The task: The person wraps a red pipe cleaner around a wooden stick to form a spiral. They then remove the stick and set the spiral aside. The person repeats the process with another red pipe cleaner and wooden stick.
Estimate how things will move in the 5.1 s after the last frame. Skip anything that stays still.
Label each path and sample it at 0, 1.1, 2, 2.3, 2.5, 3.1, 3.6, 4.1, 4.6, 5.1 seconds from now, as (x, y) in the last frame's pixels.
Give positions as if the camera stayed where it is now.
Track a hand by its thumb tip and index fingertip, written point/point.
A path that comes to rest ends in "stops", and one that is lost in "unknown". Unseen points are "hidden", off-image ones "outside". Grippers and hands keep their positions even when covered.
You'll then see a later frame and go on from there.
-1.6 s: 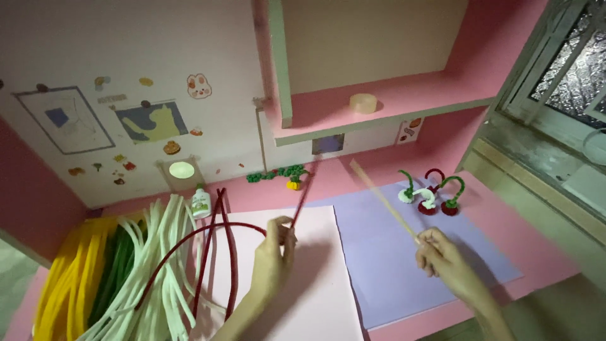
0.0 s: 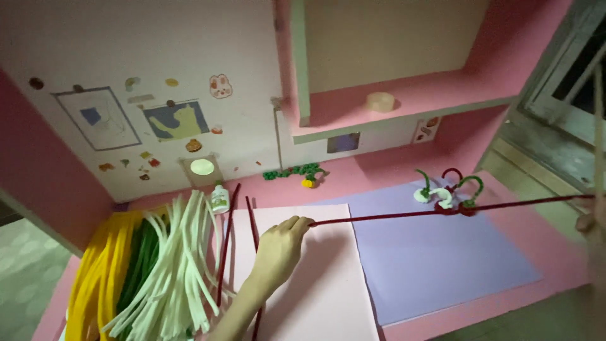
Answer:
long red pipe cleaner: (453, 210) (441, 242) (447, 262) (441, 262) (442, 263) (440, 266) (437, 262) (441, 265) (450, 225) (434, 205)
wooden stick: (599, 156) (311, 227) (314, 234) (315, 236) (314, 237) (308, 239) (301, 243) (314, 250) (310, 265) (300, 257)
left hand: (297, 236)/(310, 226) (328, 237)/(318, 238) (317, 234)/(319, 217) (318, 234)/(326, 226) (319, 234)/(327, 227) (311, 230)/(320, 226) (317, 232)/(320, 232) (321, 245)/(320, 248) (327, 264)/(327, 266) (315, 250)/(318, 251)
right hand: (581, 205)/(576, 206) (341, 237)/(340, 247) (344, 237)/(339, 234) (333, 234)/(327, 231) (333, 236)/(325, 233) (326, 239)/(325, 244) (322, 239)/(320, 244) (330, 251)/(326, 257) (334, 255)/(341, 260) (326, 241)/(336, 244)

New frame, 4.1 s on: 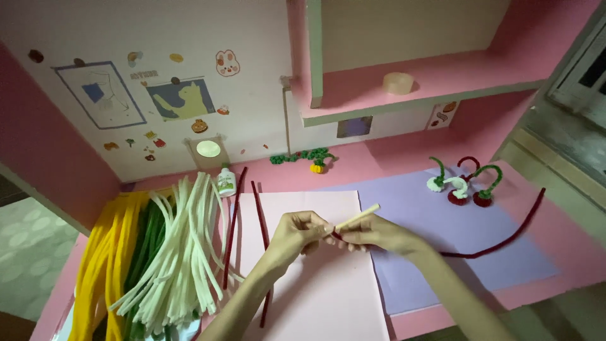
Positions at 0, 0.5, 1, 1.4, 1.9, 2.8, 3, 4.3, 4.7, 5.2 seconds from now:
long red pipe cleaner: (456, 255) (468, 215) (453, 192) (453, 200) (453, 234) (456, 258) (456, 261) (463, 256) (459, 237) (462, 229)
wooden stick: (324, 234) (319, 249) (309, 241) (298, 229) (293, 226) (303, 226) (308, 228) (317, 248) (314, 243) (300, 232)
left hand: (332, 230)/(330, 233) (337, 249)/(336, 250) (324, 234)/(327, 235) (316, 218)/(315, 223) (310, 210)/(310, 215) (316, 212)/(318, 220) (319, 215)/(318, 225) (335, 250)/(337, 253) (327, 245)/(327, 247) (322, 226)/(319, 228)
right hand: (340, 236)/(336, 242) (343, 240)/(350, 245) (336, 226)/(346, 229) (335, 213)/(330, 218) (329, 218)/(322, 215) (330, 221)/(326, 217) (330, 223)/(327, 220) (340, 236)/(347, 244) (346, 229)/(348, 236) (344, 220)/(347, 226)

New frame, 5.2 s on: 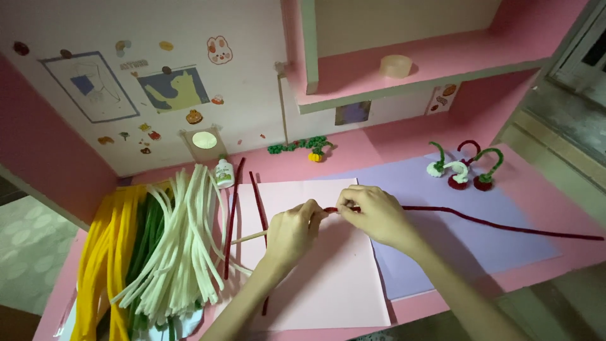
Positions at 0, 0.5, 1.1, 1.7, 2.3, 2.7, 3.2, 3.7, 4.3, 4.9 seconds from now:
long red pipe cleaner: (462, 215) (459, 214) (460, 215) (464, 224) (469, 225) (467, 227) (460, 232) (447, 225) (430, 256) (442, 257)
wooden stick: (298, 223) (296, 217) (303, 219) (310, 225) (323, 244) (313, 244) (306, 232) (293, 222) (282, 213) (293, 213)
left hand: (321, 215)/(317, 218) (317, 205)/(313, 209) (316, 201)/(318, 200) (320, 211)/(326, 213) (336, 238)/(338, 243) (334, 243)/(335, 246) (324, 230)/(327, 228) (317, 211)/(324, 207) (300, 197)/(306, 190) (307, 199)/(316, 191)
right hand: (342, 210)/(346, 215) (333, 208)/(335, 214) (339, 208)/(338, 211) (341, 214)/(338, 220) (345, 238)/(353, 247) (341, 240)/(351, 244) (341, 221)/(347, 226) (337, 207)/(337, 210) (345, 201)/(338, 215) (349, 213)/(344, 222)

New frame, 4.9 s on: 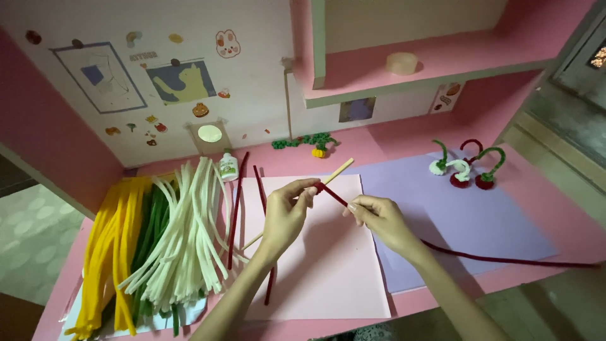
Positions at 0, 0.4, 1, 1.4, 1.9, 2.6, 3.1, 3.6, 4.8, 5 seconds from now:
long red pipe cleaner: (443, 250) (455, 250) (453, 229) (451, 222) (445, 221) (433, 231) (439, 232) (444, 239) (445, 232) (456, 236)
wooden stick: (297, 205) (308, 212) (314, 230) (308, 236) (302, 221) (301, 212) (300, 209) (305, 213) (320, 230) (317, 231)
left hand: (311, 192)/(320, 183) (322, 199)/(329, 190) (333, 230)/(343, 222) (330, 238)/(338, 233) (325, 214)/(335, 213) (319, 199)/(330, 191) (316, 194)/(327, 189) (320, 197)/(332, 191) (328, 222)/(339, 225) (326, 225)/(338, 222)
right hand: (352, 206)/(347, 215) (354, 206)/(349, 213) (351, 211)/(353, 217) (350, 212)/(355, 218) (355, 206)/(356, 210) (348, 204)/(347, 205) (356, 205)/(352, 202) (355, 203)/(349, 200) (347, 209)/(345, 205) (361, 195)/(354, 200)

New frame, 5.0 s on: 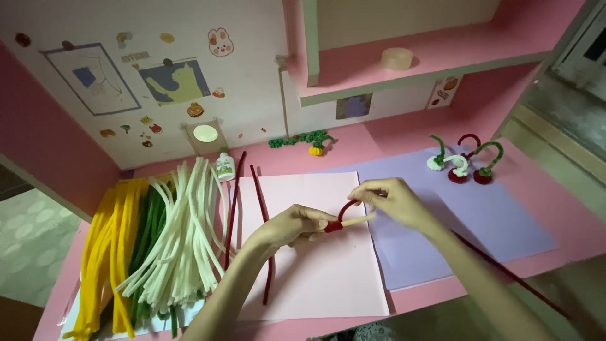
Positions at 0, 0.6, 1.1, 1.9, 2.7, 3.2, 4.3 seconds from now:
long red pipe cleaner: (454, 233) (445, 208) (336, 200) (348, 198) (429, 203) (432, 209) (450, 234)
wooden stick: (314, 230) (296, 223) (288, 215) (308, 218) (319, 241) (303, 227) (309, 225)
left hand: (324, 224)/(335, 221) (314, 213)/(326, 205) (307, 197)/(318, 188) (318, 202)/(336, 199) (327, 233)/(343, 234) (326, 216)/(343, 209) (322, 208)/(340, 205)
right hand: (358, 194)/(351, 198) (363, 202)/(366, 210) (353, 213)/(355, 218) (363, 203)/(361, 209) (352, 209)/(361, 208) (354, 210)/(360, 210) (365, 210)/(362, 204)

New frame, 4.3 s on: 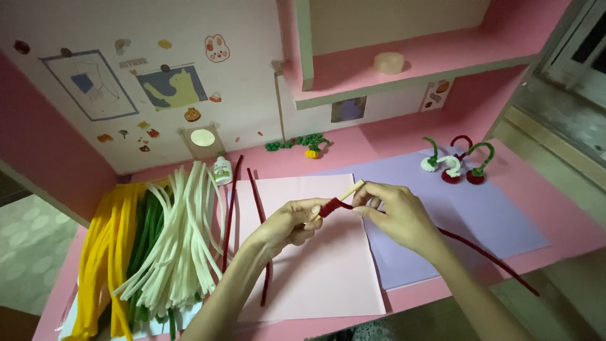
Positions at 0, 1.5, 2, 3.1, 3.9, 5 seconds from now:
long red pipe cleaner: (441, 231) (429, 219) (352, 207) (343, 193) (344, 216) (362, 199)
wooden stick: (305, 225) (308, 237) (302, 224) (305, 220) (316, 230) (299, 222)
left hand: (317, 209)/(334, 205) (329, 232)/(346, 229) (322, 216)/(339, 208) (316, 201)/(331, 190) (328, 217)/(340, 207) (320, 214)/(322, 212)
right hand: (359, 210)/(356, 204) (356, 225)/(355, 225) (369, 204)/(368, 213) (362, 200)/(358, 208) (356, 211)/(359, 212) (355, 205)/(356, 205)

